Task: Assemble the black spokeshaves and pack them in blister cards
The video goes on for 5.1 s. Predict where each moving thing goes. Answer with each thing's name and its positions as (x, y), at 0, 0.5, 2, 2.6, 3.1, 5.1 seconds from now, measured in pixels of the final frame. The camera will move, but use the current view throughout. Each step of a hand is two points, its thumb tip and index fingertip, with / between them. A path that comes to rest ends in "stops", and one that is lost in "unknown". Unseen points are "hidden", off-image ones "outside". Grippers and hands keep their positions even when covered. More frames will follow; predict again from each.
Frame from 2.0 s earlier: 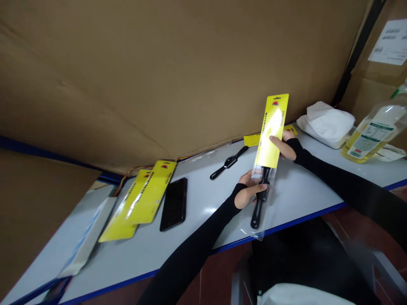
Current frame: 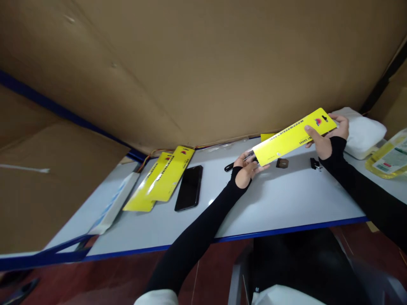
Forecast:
yellow backing card: (294, 137) (290, 140) (289, 145) (289, 147) (289, 152) (208, 159)
left hand: (261, 161)/(253, 149) (259, 162)/(253, 151) (260, 165)/(251, 148) (263, 162)/(253, 145) (272, 171)/(267, 149) (205, 167)/(200, 163)
right hand: (304, 125)/(328, 118) (301, 134)/(328, 122) (298, 138)/(322, 125) (299, 136)/(320, 127) (299, 137)/(310, 131) (292, 150)/(293, 137)

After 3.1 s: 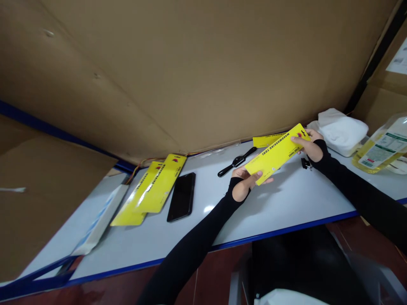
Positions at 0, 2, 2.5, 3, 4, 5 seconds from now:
yellow backing card: (277, 154) (200, 165) hidden hidden (166, 185) (166, 185)
clear plastic blister: (216, 153) (216, 153) (216, 153) (216, 153) (288, 151) (278, 177)
left hand: (263, 173)/(258, 152) (197, 174)/(192, 170) unknown
right hand: (289, 139)/(299, 132) (283, 152)/(283, 139) (276, 157)/(278, 152) (282, 152)/(284, 149) (282, 158)/(273, 155) (294, 164)/(294, 153)

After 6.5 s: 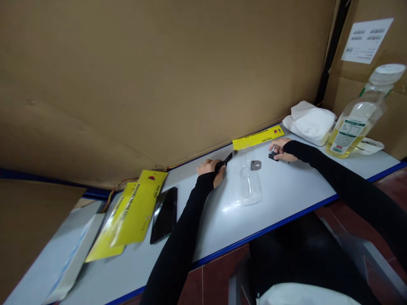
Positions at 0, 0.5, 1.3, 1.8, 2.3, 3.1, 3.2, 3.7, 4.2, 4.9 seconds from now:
black spokeshave: (221, 165) (228, 167) (247, 171) (249, 185) (250, 188) (249, 189) (250, 189) (253, 194) (252, 168) (248, 175)
small steel blade: (256, 165) (256, 165) (256, 165) (255, 170) (254, 178) (254, 177) (254, 177) (258, 186) (252, 166) (248, 173)

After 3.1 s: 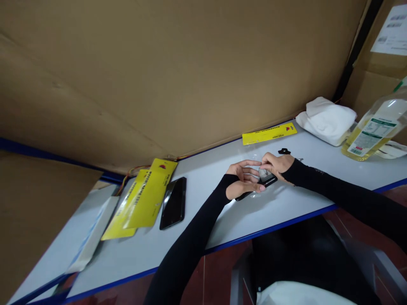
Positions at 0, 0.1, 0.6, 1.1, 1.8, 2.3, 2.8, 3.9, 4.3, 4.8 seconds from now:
black spokeshave: (259, 186) (260, 186) (263, 191) (263, 165) (259, 171) (257, 170) (259, 171) (260, 172) (257, 170) (256, 169)
small steel blade: (264, 174) (264, 174) (268, 184) (264, 162) (260, 169) (259, 168) (260, 169) hidden hidden hidden
small black clamp cap: (284, 152) (284, 152) (284, 152) (284, 152) (284, 152) (284, 152) (284, 150) (262, 169) (258, 168) (256, 166)
left hand: (267, 189)/(262, 167) (267, 190)/(262, 169) (265, 193)/(262, 179) (247, 165)/(254, 163) (263, 167)/(256, 176) (259, 165)/(254, 175) (260, 166)/(256, 174) (263, 166)/(261, 169) (258, 163)/(256, 170) (256, 162)/(255, 170)
right hand: (257, 166)/(263, 164) (256, 167)/(263, 165) (261, 179)/(266, 176) (261, 159)/(269, 159) (259, 165)/(263, 166) (280, 143)/(280, 146) (285, 152)/(283, 151) (261, 169)/(258, 165) (271, 157)/(267, 156) (301, 165)/(295, 160)

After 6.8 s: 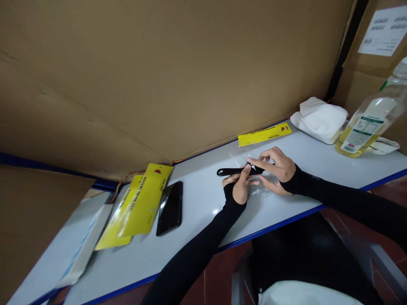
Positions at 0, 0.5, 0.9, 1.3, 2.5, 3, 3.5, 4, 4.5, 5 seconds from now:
black spokeshave: (252, 169) (251, 167) (251, 166) (251, 166) (246, 166) (239, 158) stops
small black clamp cap: (254, 168) (252, 165) (252, 164) (252, 164) (246, 164) (239, 156) stops
small metal screw: (253, 165) (252, 165) (252, 164) (252, 164) (246, 164) (239, 156) stops
left hand: (253, 164)/(251, 167) (251, 162)/(250, 166) (250, 162)/(250, 165) (249, 161)/(250, 164) (241, 160)/(249, 164) (233, 151)/(243, 158) (231, 150)/(242, 155) (236, 150)/(244, 157) stops
right hand: (262, 173)/(253, 162) (262, 178)/(264, 178) (262, 176)/(263, 173) (261, 177)/(259, 170) (257, 175)/(245, 158) (251, 159)/(248, 161) (249, 164)/(246, 162) (251, 164)/(245, 156) (253, 165)/(239, 149) (254, 168)/(239, 158)

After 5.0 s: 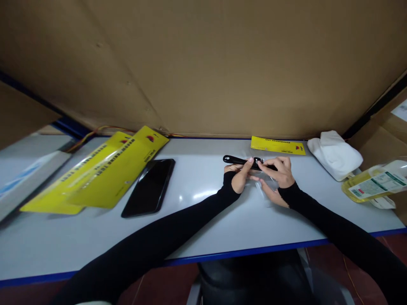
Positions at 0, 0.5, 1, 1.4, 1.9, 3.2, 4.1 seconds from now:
black spokeshave: (256, 164) (261, 168) (261, 170) (261, 172) (262, 171) (268, 167) (268, 167)
small black clamp cap: (257, 161) (263, 165) (264, 167) (263, 169) (263, 168) (268, 165) hidden
left hand: (257, 157)/(257, 163) (261, 163)/(260, 167) (263, 166)/(262, 168) (263, 166)/(263, 170) (263, 168)/(262, 170) (255, 167)/(244, 151) (269, 172)/(257, 161)
right hand: (264, 179)/(255, 164) (265, 168)/(262, 164) (264, 170)/(270, 177) (265, 169)/(265, 170) (264, 171)/(269, 172) (269, 162)/(275, 168) (267, 168)/(267, 168)

